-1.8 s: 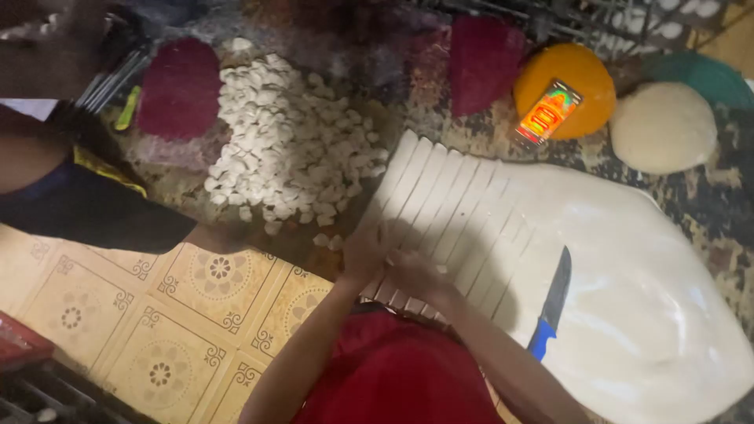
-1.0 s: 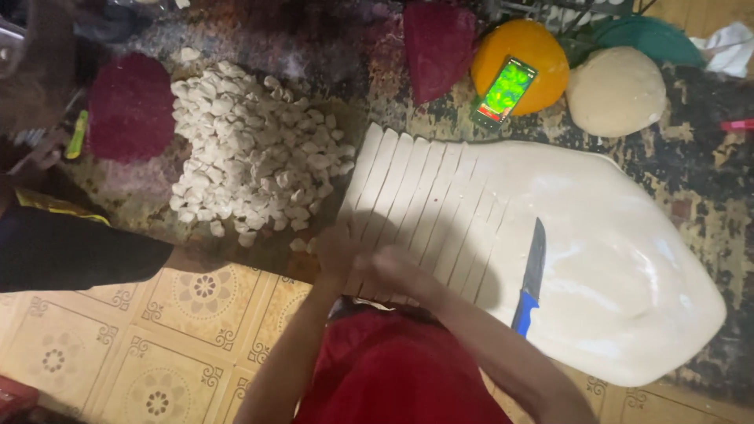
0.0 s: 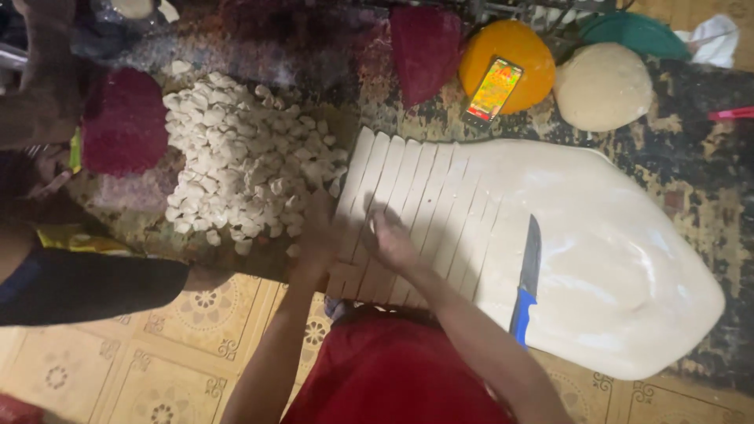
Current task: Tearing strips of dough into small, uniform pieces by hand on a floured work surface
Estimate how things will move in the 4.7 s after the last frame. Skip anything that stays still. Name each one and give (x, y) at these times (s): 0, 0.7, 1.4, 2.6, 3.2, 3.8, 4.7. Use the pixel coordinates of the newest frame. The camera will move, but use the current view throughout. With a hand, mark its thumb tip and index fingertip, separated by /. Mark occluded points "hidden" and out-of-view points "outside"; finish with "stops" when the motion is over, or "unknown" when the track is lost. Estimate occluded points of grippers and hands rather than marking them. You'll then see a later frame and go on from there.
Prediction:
short white dough strip: (373, 225) (358, 244) (331, 294) hidden hidden hidden hidden
long white dough strip: (352, 183) (352, 183) (352, 183) (352, 183) (352, 183) (331, 171) (304, 173)
left hand: (334, 200)/(316, 194) (325, 211)/(304, 187) (337, 218)/(326, 217) (368, 278)/(360, 274) (324, 235)/(322, 222) (348, 143)/(341, 120) (279, 146)/(300, 123)
right hand: (362, 234)/(366, 211) (357, 250)/(363, 260) (344, 305)/(329, 299) (357, 276)/(364, 270) (409, 261)/(410, 256) (367, 243)/(383, 233) (307, 190)/(319, 175)

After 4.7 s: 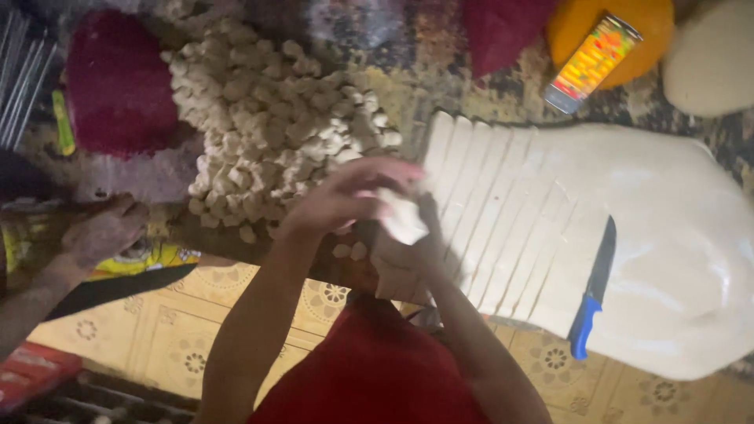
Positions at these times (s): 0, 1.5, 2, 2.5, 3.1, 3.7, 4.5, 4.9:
long white dough strip: (403, 220) (553, 263) (561, 263) (576, 281) (590, 303) (547, 264) (572, 294) (567, 287)
left hand: (391, 208)/(417, 174) (417, 258)/(411, 257) (439, 267)/(431, 286) (437, 255)/(419, 228) (421, 242)/(418, 256) (433, 257)/(427, 274) (433, 268)/(430, 289) (451, 292)/(454, 266)
right hand: (379, 211)/(393, 192) (469, 336)/(467, 322) (453, 325)/(454, 300) (459, 281)/(457, 243) (477, 340)/(471, 311) (461, 314)/(451, 286) (444, 325)/(456, 314) (441, 290)/(443, 275)

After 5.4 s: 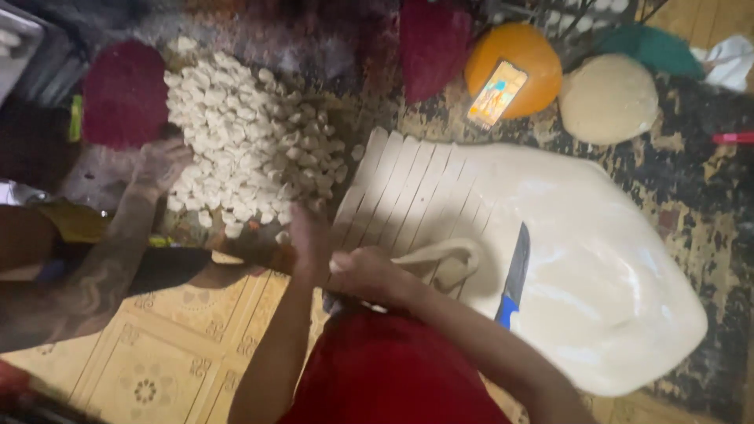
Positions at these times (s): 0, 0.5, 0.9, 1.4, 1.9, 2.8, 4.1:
long white dough strip: (438, 250) (443, 258) (440, 260) (418, 264) (427, 264) (413, 267) (417, 268)
left hand: (321, 200)/(305, 205) (350, 251)/(343, 263) (352, 239)/(345, 242) (319, 223)/(324, 236) (354, 249)/(345, 263) (317, 224)/(315, 244) (339, 258)/(331, 264)
right hand: (345, 278)/(334, 277) (361, 270)/(364, 273) (346, 255)/(342, 231) (357, 287)/(349, 277) (348, 277)/(357, 269) (331, 296)/(318, 275) (352, 282)/(358, 269)

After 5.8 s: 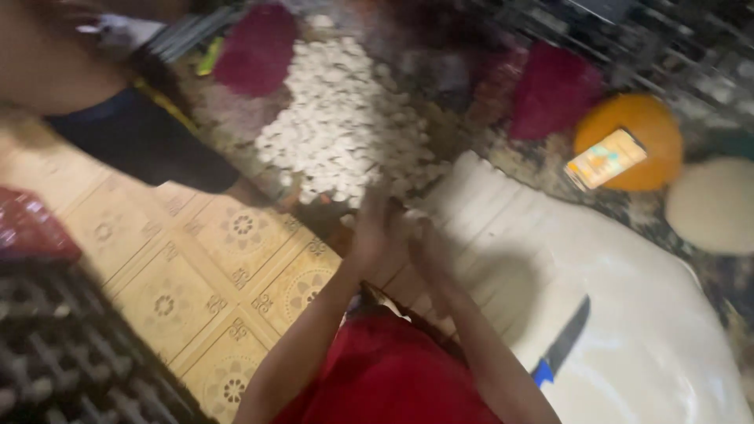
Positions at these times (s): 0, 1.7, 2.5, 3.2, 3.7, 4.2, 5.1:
long white dough strip: (416, 221) hidden hidden hidden (379, 263) hidden hidden
left hand: (399, 218)/(389, 192) (412, 249)/(407, 257) (407, 254)/(403, 259) (410, 236)/(406, 225) (390, 201)/(385, 199) (401, 260)/(401, 255) (424, 223)/(421, 213)
right hand: (428, 229)/(433, 218) (405, 257)/(406, 257) (416, 267)/(419, 253) (407, 241)/(407, 238) (405, 258)/(412, 251) (411, 271)/(412, 260) (422, 277)/(425, 275)

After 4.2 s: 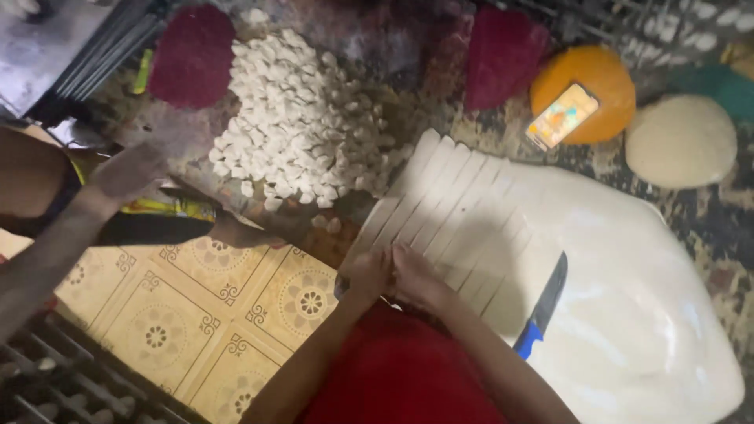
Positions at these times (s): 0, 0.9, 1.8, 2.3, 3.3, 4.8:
long white dough strip: (398, 188) (398, 188) (355, 189) (297, 208) (469, 265) (478, 256)
left hand: (380, 265)/(378, 259) (392, 226)/(389, 216) (340, 200)/(337, 185) (269, 190)/(272, 178) (357, 269)/(350, 288) (376, 274)/(371, 286)
right hand: (388, 276)/(388, 264) (402, 279)/(405, 275) (351, 202)/(360, 199) (356, 261)/(350, 260) (358, 311)/(369, 304) (377, 302)/(377, 282)

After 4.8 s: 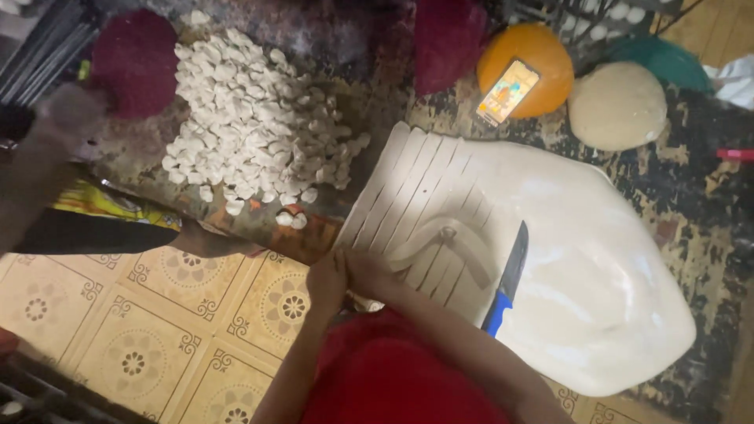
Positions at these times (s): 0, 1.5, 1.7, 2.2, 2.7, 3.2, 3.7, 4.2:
long white dough strip: (439, 227) (444, 237) (443, 241) (443, 242) (446, 242) (442, 243) (447, 247) (437, 254)
left hand: (342, 256)/(340, 269) (341, 253)/(339, 271) (320, 236)/(319, 244) (340, 251)/(340, 267) (340, 241)/(327, 216) (320, 230)/(313, 243) (348, 254)/(344, 266) (341, 247)/(334, 232)
right hand: (348, 284)/(346, 264) (354, 291)/(353, 277) (326, 286)/(338, 276) (345, 282)/(347, 268) (347, 255)/(353, 252) (337, 290)/(338, 281) (356, 274)/(353, 270) (339, 247)/(338, 247)

